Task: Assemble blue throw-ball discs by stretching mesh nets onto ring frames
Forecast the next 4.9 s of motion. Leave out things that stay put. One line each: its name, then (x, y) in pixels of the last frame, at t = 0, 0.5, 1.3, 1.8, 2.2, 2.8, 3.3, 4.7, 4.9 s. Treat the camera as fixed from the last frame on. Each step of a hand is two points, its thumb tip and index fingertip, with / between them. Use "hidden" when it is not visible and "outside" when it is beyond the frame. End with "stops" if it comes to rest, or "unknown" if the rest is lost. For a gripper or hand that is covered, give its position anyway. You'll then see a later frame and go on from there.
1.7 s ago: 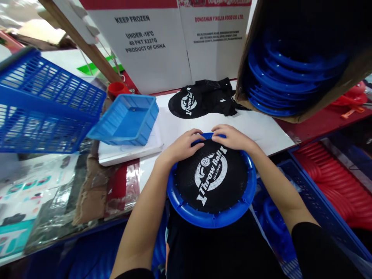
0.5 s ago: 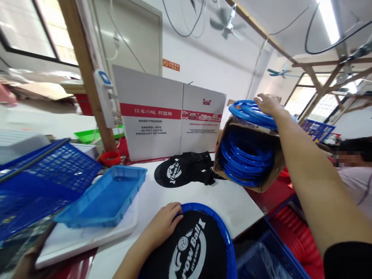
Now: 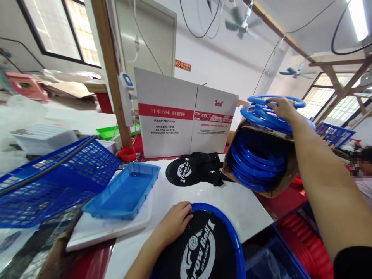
blue ring frame with black Throw Ball mesh: (198, 250) (196, 266) (196, 275) (203, 260) (199, 271) (201, 274) outside outside (208, 277)
blue plastic cover ring: (277, 102) (260, 139) (208, 249) (218, 243) (199, 271) outside outside outside outside
left hand: (190, 214)/(191, 217) (193, 213)/(193, 215) outside outside outside outside outside outside outside

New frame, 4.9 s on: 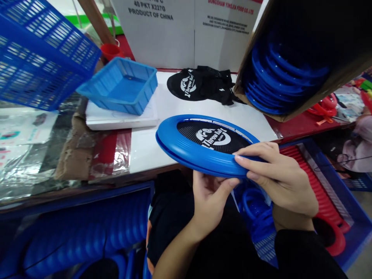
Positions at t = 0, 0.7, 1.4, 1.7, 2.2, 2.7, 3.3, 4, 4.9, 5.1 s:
blue ring frame with black Throw Ball mesh: (209, 144) (208, 142) (216, 144) (215, 147) (210, 152) (205, 151) (202, 151) (205, 158) (202, 157) (201, 156)
blue plastic cover ring: (209, 142) (207, 141) (216, 144) (215, 148) (210, 152) (205, 150) (202, 151) (205, 158) (203, 157) (202, 156)
left hand: (240, 177)/(218, 159) (238, 175)/(217, 157) (229, 179)/(218, 166) (214, 174)/(207, 174) (210, 181)/(200, 178) (200, 175)/(191, 171) (195, 178)/(184, 171) (192, 183)/(181, 172) (180, 172)/(172, 172) (171, 170)/(172, 169)
right hand: (246, 172)/(230, 161) (245, 170)/(230, 157) (239, 177)/(225, 171) (226, 186)/(211, 183) (238, 171)/(246, 160) (235, 167)/(233, 159) (236, 165)/(235, 156) (241, 161)/(236, 159) (240, 154)/(235, 155) (238, 155)/(233, 155)

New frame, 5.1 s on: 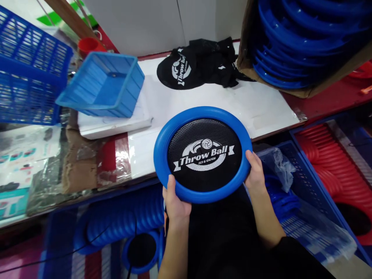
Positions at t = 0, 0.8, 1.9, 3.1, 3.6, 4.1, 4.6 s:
blue ring frame with black Throw Ball mesh: (203, 153) (202, 152) (202, 149) (202, 155) (203, 160) (205, 168) (204, 177)
blue plastic cover ring: (203, 153) (202, 152) (202, 149) (202, 155) (203, 160) (205, 167) (204, 183)
left hand: (171, 172)/(174, 168) (180, 172)/(172, 167) (182, 172)/(174, 167) (181, 175)/(172, 168) (181, 176)/(173, 171) (180, 183)/(172, 177) (174, 205)/(169, 182)
right hand: (245, 150)/(240, 148) (250, 158)/(241, 155) (231, 179)/(227, 172) (245, 157)/(241, 153) (241, 150)/(239, 146) (246, 167)/(241, 152) (244, 178)/(240, 163)

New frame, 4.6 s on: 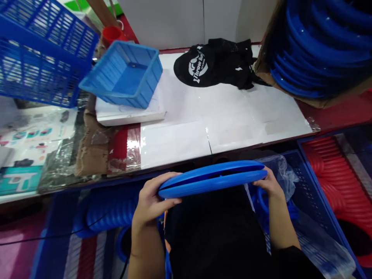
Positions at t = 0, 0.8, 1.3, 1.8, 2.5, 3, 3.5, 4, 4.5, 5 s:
blue ring frame with black Throw Ball mesh: (212, 177) (212, 190) (213, 193) (215, 190) (220, 198) (222, 198) (236, 191) (240, 194) (237, 194) (258, 198)
blue plastic cover ring: (212, 182) (212, 193) (213, 193) (215, 191) (220, 196) (222, 198) (236, 191) (240, 195) (237, 196) (258, 198)
left hand: (182, 201)/(178, 177) (205, 208)/(212, 191) (212, 199)/(216, 186) (204, 210)/(209, 185) (202, 209)/(208, 189) (210, 216)/(214, 194) (213, 207)/(217, 187) (225, 215)/(227, 190) (224, 213)/(227, 192) (252, 209)/(256, 189)
right hand: (251, 182)/(247, 167) (235, 203)/(223, 186) (217, 203)/(216, 186) (235, 202)/(225, 186) (241, 212)/(229, 188) (241, 214)/(230, 191) (261, 208)/(249, 184) (266, 213)/(253, 189) (256, 218)/(245, 192) (269, 219)/(253, 187)

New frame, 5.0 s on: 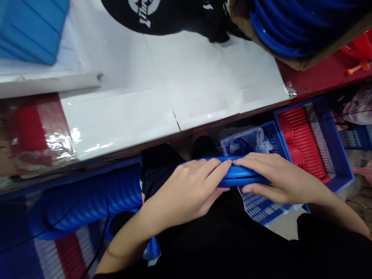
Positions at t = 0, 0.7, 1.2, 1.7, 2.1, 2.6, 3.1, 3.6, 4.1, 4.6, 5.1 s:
blue ring frame with black Throw Ball mesh: (232, 173) (245, 183) (243, 187) (238, 187) (232, 186) (227, 188) (218, 190) (221, 182) (234, 175) (236, 168) (206, 163)
blue plastic cover ring: (232, 173) (245, 181) (243, 186) (238, 187) (232, 185) (227, 187) (218, 192) (221, 186) (234, 182) (235, 173) (206, 160)
left hand: (226, 185)/(231, 164) (247, 198)/(237, 173) (237, 198)/(238, 176) (233, 188)/(229, 187) (216, 194)/(219, 180) (209, 197)/(212, 181) (192, 204)/(192, 184) (197, 200)/(197, 182) (219, 216)/(220, 174) (237, 196)/(240, 173) (180, 184)/(164, 156)
right hand: (243, 192)/(227, 163) (252, 199)/(235, 169) (246, 199)/(239, 175) (242, 195)/(240, 181) (250, 199)/(242, 177) (247, 206)/(239, 177) (252, 225)/(235, 184) (257, 218)/(240, 181) (262, 196)/(257, 170) (256, 198)/(249, 166) (261, 156)/(255, 135)

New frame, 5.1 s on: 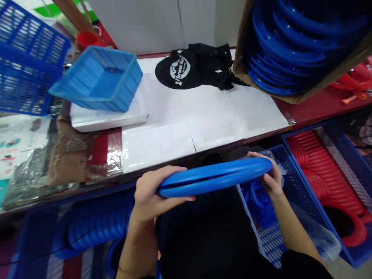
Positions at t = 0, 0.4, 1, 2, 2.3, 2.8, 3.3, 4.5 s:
blue ring frame with black Throw Ball mesh: (215, 178) (217, 183) (219, 178) (226, 179) (231, 174) (223, 177) (221, 179) (222, 171)
blue plastic cover ring: (215, 175) (217, 182) (219, 179) (226, 183) (231, 172) (223, 182) (221, 185) (222, 175)
left hand: (194, 194)/(185, 169) (208, 205)/(208, 175) (200, 195)/(203, 177) (215, 201)/(220, 180) (195, 182)/(197, 165) (218, 203)/(219, 177) (217, 209)/(221, 181) (191, 186)/(191, 168)
right hand: (264, 175)/(258, 155) (239, 197)/(228, 171) (246, 190)/(238, 169) (247, 198)/(238, 176) (268, 175)/(258, 158) (241, 200)/(230, 178) (236, 208)/(227, 183) (250, 183)/(245, 161)

